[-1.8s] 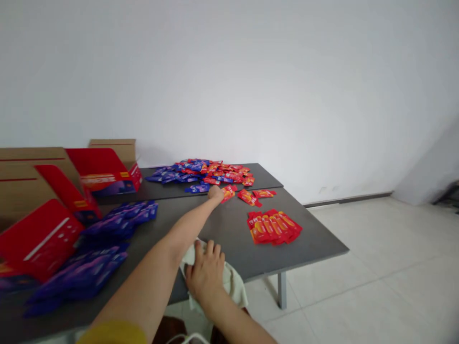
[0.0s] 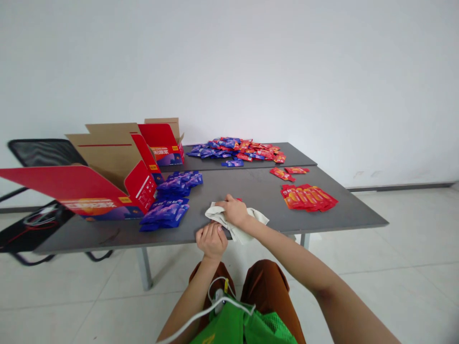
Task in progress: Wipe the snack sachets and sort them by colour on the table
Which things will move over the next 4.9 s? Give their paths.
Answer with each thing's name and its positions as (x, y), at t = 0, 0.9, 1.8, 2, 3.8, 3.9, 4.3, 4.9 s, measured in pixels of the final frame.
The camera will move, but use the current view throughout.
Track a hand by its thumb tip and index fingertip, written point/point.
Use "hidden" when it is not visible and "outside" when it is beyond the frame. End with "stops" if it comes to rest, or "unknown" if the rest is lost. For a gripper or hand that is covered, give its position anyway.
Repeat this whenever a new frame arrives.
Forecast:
white cloth: (237, 222) (251, 201) (246, 209) (231, 222) (268, 255) (276, 253) (281, 244) (285, 244)
red sachet: (228, 214) (228, 207) (216, 208) (216, 206) (285, 200) (286, 199) (282, 200) (281, 200)
left hand: (219, 228)/(222, 225) (227, 216)/(225, 215) (216, 205)/(216, 208) (217, 208)/(216, 211) (284, 195)/(282, 195) (285, 199)/(283, 200) (277, 186)/(275, 191) (274, 176)/(283, 171)
right hand: (222, 209)/(215, 204) (249, 188)/(241, 178) (238, 196)/(227, 189) (224, 211)/(211, 205) (265, 224)/(258, 220) (272, 223)/(264, 216) (274, 222)/(266, 217) (271, 225)/(265, 215)

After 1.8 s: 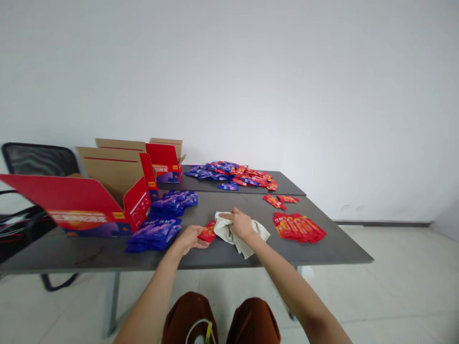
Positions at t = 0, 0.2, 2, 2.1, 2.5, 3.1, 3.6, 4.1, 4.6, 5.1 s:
white cloth: (239, 236) (223, 249) (258, 290) (266, 287) (272, 278) (276, 278) (259, 271) (222, 259) (223, 247) (238, 236)
red sachet: (209, 232) (209, 230) (277, 229) (278, 228) (274, 228) stops
red sachet: (274, 202) (274, 202) (274, 202) (274, 202) (274, 202) (274, 202) (242, 194) (226, 243) (217, 222) (214, 232)
left hand: (209, 229)/(209, 233) (210, 232)/(209, 235) (276, 224)/(275, 223) (277, 228)/(275, 229) (269, 214)/(268, 219) (267, 204)/(275, 200) (237, 199)/(237, 201) (217, 243)/(216, 243) (210, 225)/(212, 225) (212, 225)/(211, 227)
right hand: (232, 221)/(221, 214) (217, 237)/(205, 228) (257, 254)/(250, 249) (264, 253)/(256, 245) (266, 252)/(259, 246) (263, 255)/(257, 243) (264, 253)/(257, 237) (221, 239)/(217, 235) (220, 227)/(213, 223) (232, 218)/(225, 217)

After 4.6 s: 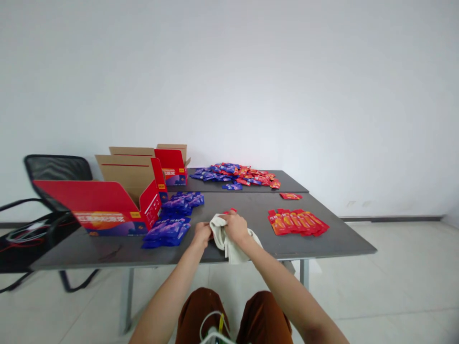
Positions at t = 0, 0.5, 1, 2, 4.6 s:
white cloth: (231, 241) (244, 231) (251, 224) (240, 234) hidden
red sachet: (224, 219) (222, 227) (227, 222) (220, 236) (273, 219)
left hand: (218, 221)/(219, 221) (220, 221)/(219, 223) (216, 222)/(208, 216) (217, 233)/(217, 226) (269, 222)/(275, 218)
right hand: (227, 222)/(220, 220) (238, 214)/(231, 213) (246, 210)/(239, 210) (231, 218)/(227, 218) unknown

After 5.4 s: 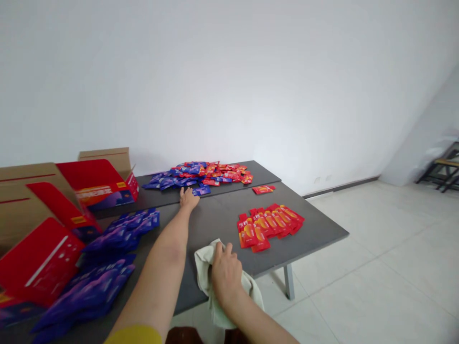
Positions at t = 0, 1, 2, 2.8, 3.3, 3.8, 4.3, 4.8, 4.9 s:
white cloth: (219, 284) (229, 261) (208, 265) (214, 251) (217, 256) (202, 282) (202, 300) (220, 288) (222, 278)
blue sachet: (200, 191) (189, 258) (176, 254) (180, 267) (185, 253) (174, 264) (186, 263) (183, 264) (175, 270)
left hand: (198, 197)/(197, 189) (185, 270)/(196, 252) (196, 294)/(197, 278) (183, 298)/(194, 276) (187, 264)/(182, 253) (170, 266)/(174, 263) (172, 265)/(182, 258) (187, 273)/(177, 251) (185, 273)/(180, 256)
right hand: (224, 256)/(218, 246) (224, 238)/(222, 228) (189, 257)/(179, 261) (200, 240)/(192, 233) (212, 238)/(201, 229) (193, 267)/(176, 257) (191, 275)/(177, 264) (205, 267)/(188, 258) (208, 258)/(196, 249)

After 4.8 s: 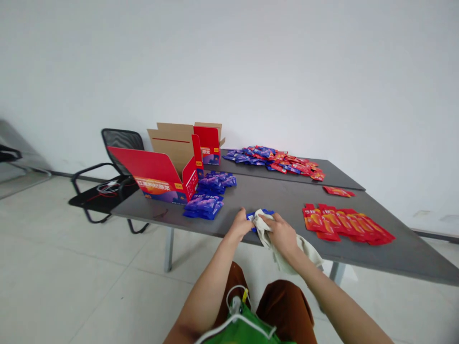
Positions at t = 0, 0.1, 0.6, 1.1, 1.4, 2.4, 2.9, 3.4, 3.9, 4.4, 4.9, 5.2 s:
white cloth: (285, 246) (286, 241) (296, 243) (294, 250) (295, 247) (275, 228) (272, 224) (270, 221) (284, 237) (269, 235) (284, 219) (267, 233)
blue sachet: (260, 216) (255, 216) (202, 202) (204, 204) (206, 203) hidden hidden hidden hidden hidden hidden hidden
blue sachet: hidden hidden hidden hidden hidden hidden (248, 159) (254, 162) (268, 193) (260, 214) (252, 219) (254, 213)
left hand: (261, 224)/(251, 207) (261, 222)/(255, 211) (214, 203)/(221, 187) (201, 210)/(211, 202) (199, 206)/(204, 197) (249, 170)/(250, 168) (254, 164)/(254, 157) (258, 167)/(258, 168) (267, 202)/(264, 193) (252, 240)/(250, 224) (250, 238)/(247, 228) (251, 238)/(246, 233)
right hand: (275, 226)/(262, 214) (278, 221)/(267, 212) (281, 222)/(277, 212) (285, 224)/(282, 216) (286, 226)/(282, 216) (288, 225)/(277, 215) unknown

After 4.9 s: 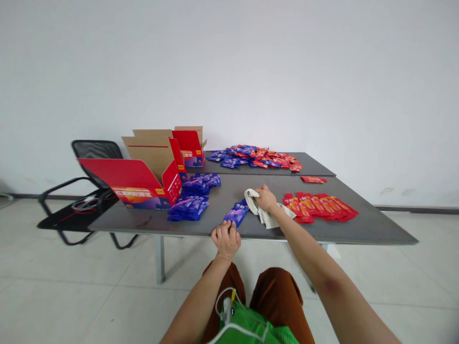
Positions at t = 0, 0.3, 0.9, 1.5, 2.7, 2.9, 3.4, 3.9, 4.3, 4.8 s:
white cloth: (265, 210) (250, 225) (244, 227) (264, 215) (251, 224) (250, 213) (254, 215) (264, 223) stops
blue sachet: (236, 214) (238, 208) (238, 209) (238, 212) (232, 206) (233, 215) (235, 215) (231, 213) (181, 194) (186, 202)
left hand: (235, 232)/(233, 223) (236, 231)/(231, 228) (233, 232)/(230, 233) (242, 218)/(231, 217) (226, 217)/(226, 220) (227, 215)/(226, 219) (235, 217)/(228, 224) (230, 218)/(228, 220) (184, 202)/(187, 197) (184, 208)/(186, 200)
right hand: (254, 196)/(251, 195) (238, 215)/(231, 211) (237, 219)/(230, 215) (257, 196)/(252, 193) (237, 213)/(234, 213) (236, 207)/(234, 207) (244, 203)/(239, 201) (251, 208)/(245, 201) stops

